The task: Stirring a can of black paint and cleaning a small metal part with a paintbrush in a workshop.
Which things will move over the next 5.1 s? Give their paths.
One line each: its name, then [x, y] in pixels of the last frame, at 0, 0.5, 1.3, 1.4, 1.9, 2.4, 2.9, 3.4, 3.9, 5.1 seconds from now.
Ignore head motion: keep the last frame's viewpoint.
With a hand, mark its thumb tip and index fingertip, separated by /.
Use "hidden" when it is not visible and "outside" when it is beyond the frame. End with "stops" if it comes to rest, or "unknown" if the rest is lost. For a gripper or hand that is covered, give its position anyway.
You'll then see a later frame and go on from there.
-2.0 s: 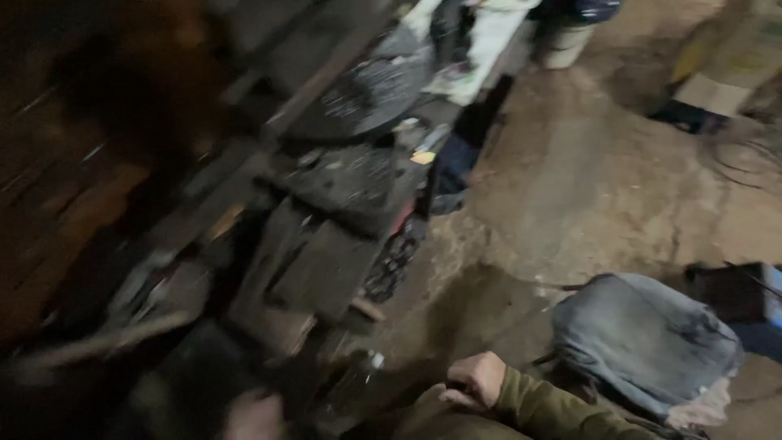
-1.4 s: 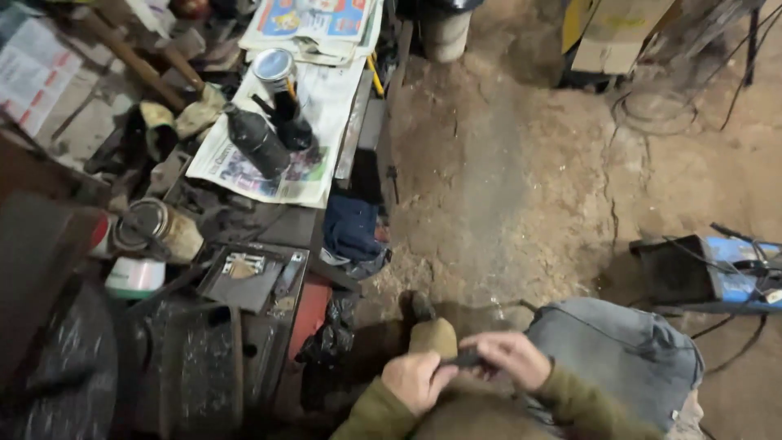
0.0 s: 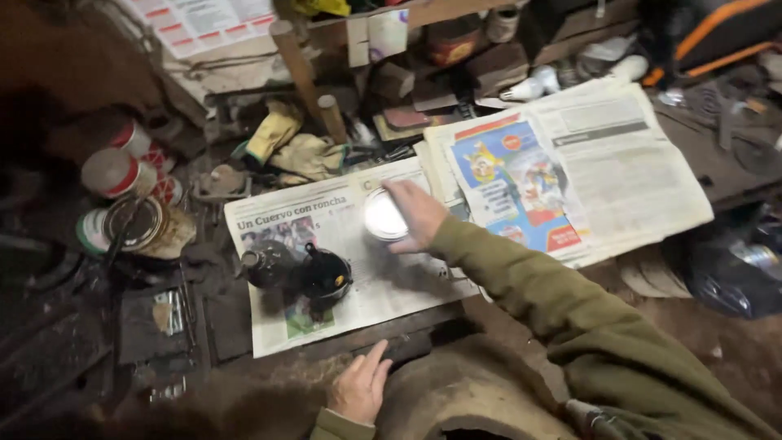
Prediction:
paint can: [390, 218] [418, 222] [417, 225] [418, 224] [421, 224] [421, 234] [426, 230] [417, 240] [445, 241] [480, 240]
round metal can lid: [386, 214] [414, 221] [410, 225] [411, 224] [412, 225] [411, 232] [414, 230] [429, 215] [407, 202] [407, 202]
long flat metal strip: [397, 350] [340, 377] [340, 354] [338, 352] [362, 358] [343, 377] [384, 289] [354, 336] stops
left hand: [386, 365]/[382, 345] [400, 289]/[386, 280] [394, 270]/[385, 277] [395, 265]/[387, 269] [399, 278]/[390, 278] [395, 273]/[381, 274] [398, 275]/[381, 270] [438, 259]/[386, 242] [458, 268]/[406, 244] [489, 286]/[444, 233]
right hand: [393, 255]/[379, 186] [430, 253]/[393, 200] [427, 253]/[393, 201] [427, 253]/[394, 201] [427, 253]/[396, 200] [424, 266]/[402, 196] [422, 268]/[394, 201] [428, 235]/[408, 198] [427, 207]/[416, 191] [481, 291]/[461, 231]

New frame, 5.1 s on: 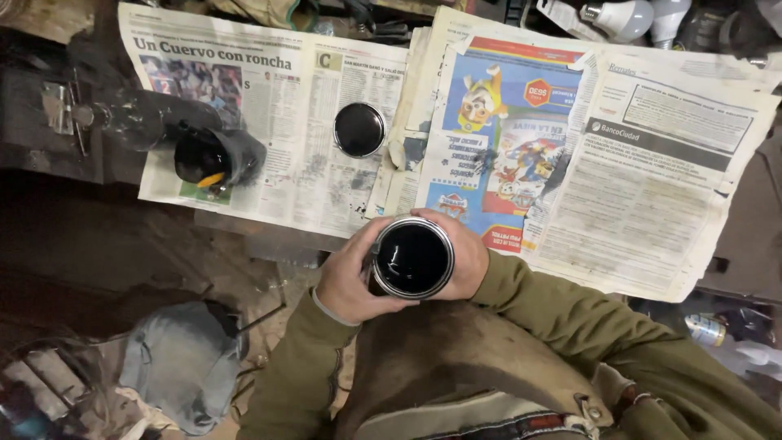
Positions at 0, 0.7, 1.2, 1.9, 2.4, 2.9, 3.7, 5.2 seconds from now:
paint can: [412, 258] [474, 197] [485, 203] [553, 184] [518, 144] stops
long flat metal strip: [281, 240] [331, 213] [311, 152] stops
dark plastic bottle: [137, 120] [137, 120] [137, 120] [163, 183] [276, 274] [442, 286] [434, 243] [402, 221]
small dark bottle cap: [83, 116] [83, 116] [83, 116] hidden hidden [471, 293] [582, 295] [419, 215]
left hand: [413, 299]/[389, 214] [328, 262]/[336, 267] [261, 213]/[255, 210] [192, 184]/[130, 163] [304, 273]/[256, 237] [448, 292]/[443, 235] [465, 247]/[445, 196] [415, 241]/[414, 185]
right hand: [409, 293]/[415, 217] [456, 237]/[484, 174] [472, 238]/[505, 174] [510, 202]/[575, 154] [545, 206]/[602, 168] [451, 275]/[475, 251] [529, 289]/[543, 263] [423, 230]/[458, 209]

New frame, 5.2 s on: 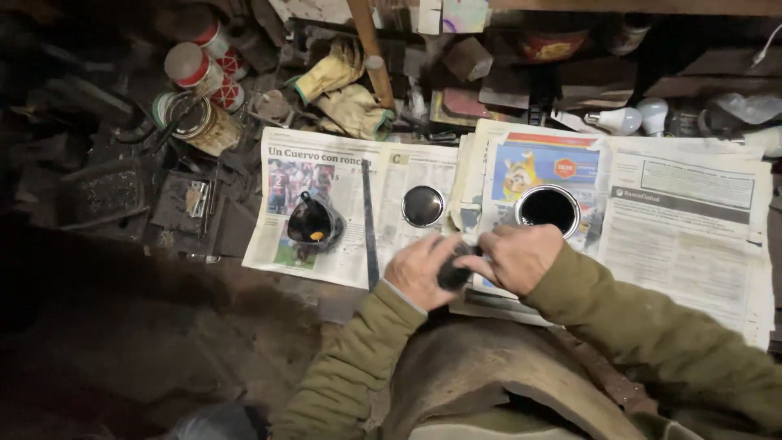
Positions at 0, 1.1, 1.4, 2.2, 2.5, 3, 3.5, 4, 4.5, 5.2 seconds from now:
dark plastic bottle: [452, 268] [384, 154] stops
small dark bottle cap: [470, 253] [375, 136] stops
yellow-handled paintbrush: [316, 236] [303, 238] [285, 236] [284, 230] [296, 234] [251, 252] [247, 251] [254, 245] [268, 249] [256, 248]
black stirring stick: hidden [323, 236] [338, 235] [320, 232] [323, 234] [328, 232] [330, 229] [333, 233] [332, 227] [334, 225]
left hand: [462, 286]/[462, 238] [316, 242]/[308, 236] [297, 242]/[291, 233] [292, 241]/[294, 221] [293, 240]/[296, 224] [222, 269]/[222, 260] [212, 269]/[215, 260] [239, 256]/[229, 250] [258, 271]/[252, 257] [244, 267]/[237, 257]
right hand: [470, 274]/[496, 258] [334, 262]/[327, 232] [347, 249]/[334, 237] [335, 248]/[325, 235] [335, 249]/[326, 237] [339, 247]/[332, 236] [341, 245]/[335, 234] [331, 236]/[325, 228] [332, 238]/[331, 226] [332, 231]/[335, 223]

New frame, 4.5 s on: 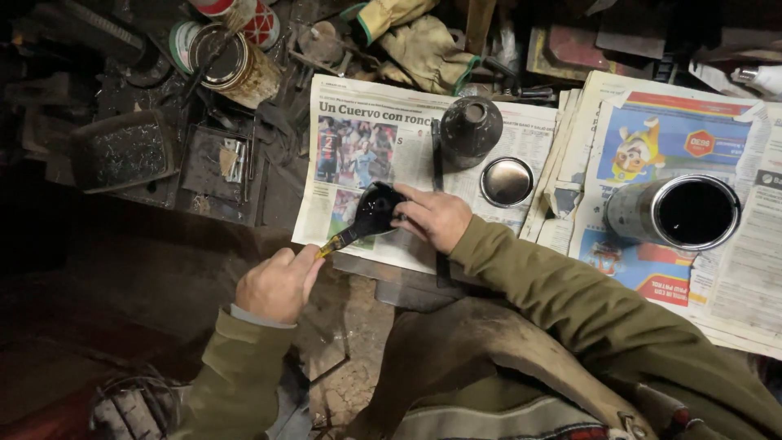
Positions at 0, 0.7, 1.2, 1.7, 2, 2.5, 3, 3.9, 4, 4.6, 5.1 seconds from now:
yellow-handled paintbrush: [335, 243] [323, 244] [334, 244] [330, 246] [325, 239] [335, 251] [347, 245] [340, 245] [346, 242] [375, 220] [375, 222]
black stirring stick: [401, 215] [403, 212] [403, 209] [406, 208] [406, 207] [406, 206] [407, 205] [417, 218] stops
left hand: [320, 263]/[314, 247] [307, 261]/[298, 248] [325, 251]/[308, 265] [317, 256]/[300, 272] [313, 253]/[304, 257] [323, 269]/[303, 277] [325, 268]/[335, 244] [331, 265]/[321, 245] [336, 261]/[328, 251] [375, 233]/[373, 229] [380, 253]/[362, 210]
right hand: [400, 227]/[400, 214] [399, 219]/[404, 209] [399, 219]/[403, 205] [402, 216]/[407, 202] [401, 216]/[407, 203] [402, 213]/[408, 201] [403, 213]/[408, 201] [411, 226]/[411, 212] [416, 233]/[412, 219] [432, 231]/[426, 219] [443, 239]/[433, 228]

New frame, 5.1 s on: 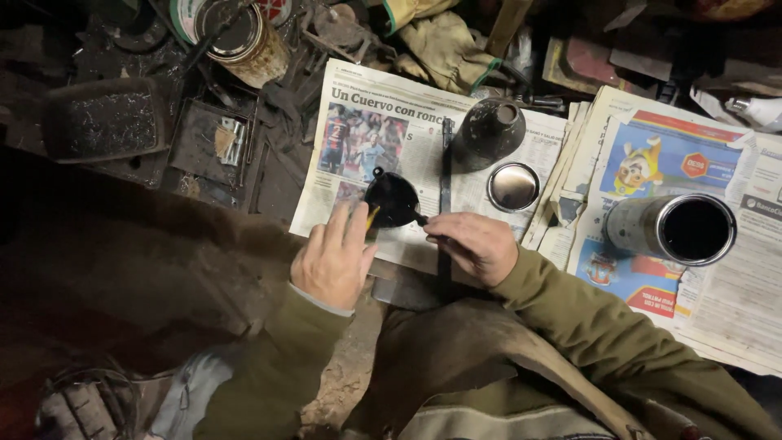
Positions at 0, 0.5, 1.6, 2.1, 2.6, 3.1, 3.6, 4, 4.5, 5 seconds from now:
paint can: [677, 229] [677, 229] [651, 227] [662, 228] [673, 236] [682, 249] [687, 339] outside outside outside
yellow-handled paintbrush: [371, 218] [393, 213] [393, 213] [393, 213] [393, 213] [393, 213] [393, 213] hidden hidden hidden
black stirring stick: [420, 220] [417, 243] [538, 233] [626, 232] [643, 243] [624, 238] [633, 337] [638, 423] outside outside
left hand: [375, 249]/[362, 204] [403, 268]/[409, 233] [495, 237]/[501, 222] [625, 240]/[620, 229] [638, 247]/[645, 239] [623, 253]/[623, 246] [634, 323]/[644, 318] [630, 420]/[638, 418] outside outside
right hand: [439, 240]/[432, 229] [436, 276]/[417, 262] [593, 267]/[672, 228] [578, 253]/[656, 213] [580, 255]/[651, 215] [586, 261]/[658, 224] [586, 319]/[671, 307] [600, 399]/[698, 433] outside outside

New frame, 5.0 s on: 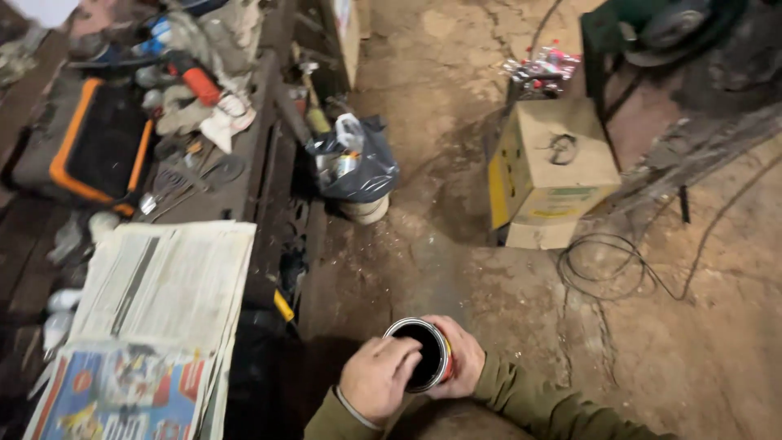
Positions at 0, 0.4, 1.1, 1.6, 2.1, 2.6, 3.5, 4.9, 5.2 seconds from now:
paint can: [418, 354] [433, 346] [439, 338] [477, 343] [522, 358] [539, 353] [526, 331] stops
black stirring stick: [419, 358] [434, 351] [437, 336] [478, 333] [514, 341] [523, 348] [521, 321] [535, 341] [534, 335]
left hand: [410, 355]/[407, 350] [435, 355]/[434, 350] [430, 333]/[431, 328] [475, 335]/[473, 331] [514, 351]/[515, 348] [522, 350]/[525, 346] [520, 325]/[524, 322] [534, 341]/[535, 338] [534, 339]/[535, 336]
right hand: [422, 386]/[426, 318] [430, 386]/[446, 315] [417, 362]/[466, 316] [454, 366]/[508, 325] [499, 379]/[557, 342] [509, 371]/[573, 342] [496, 343]/[563, 326] [496, 348]/[566, 331] [497, 348]/[569, 331]

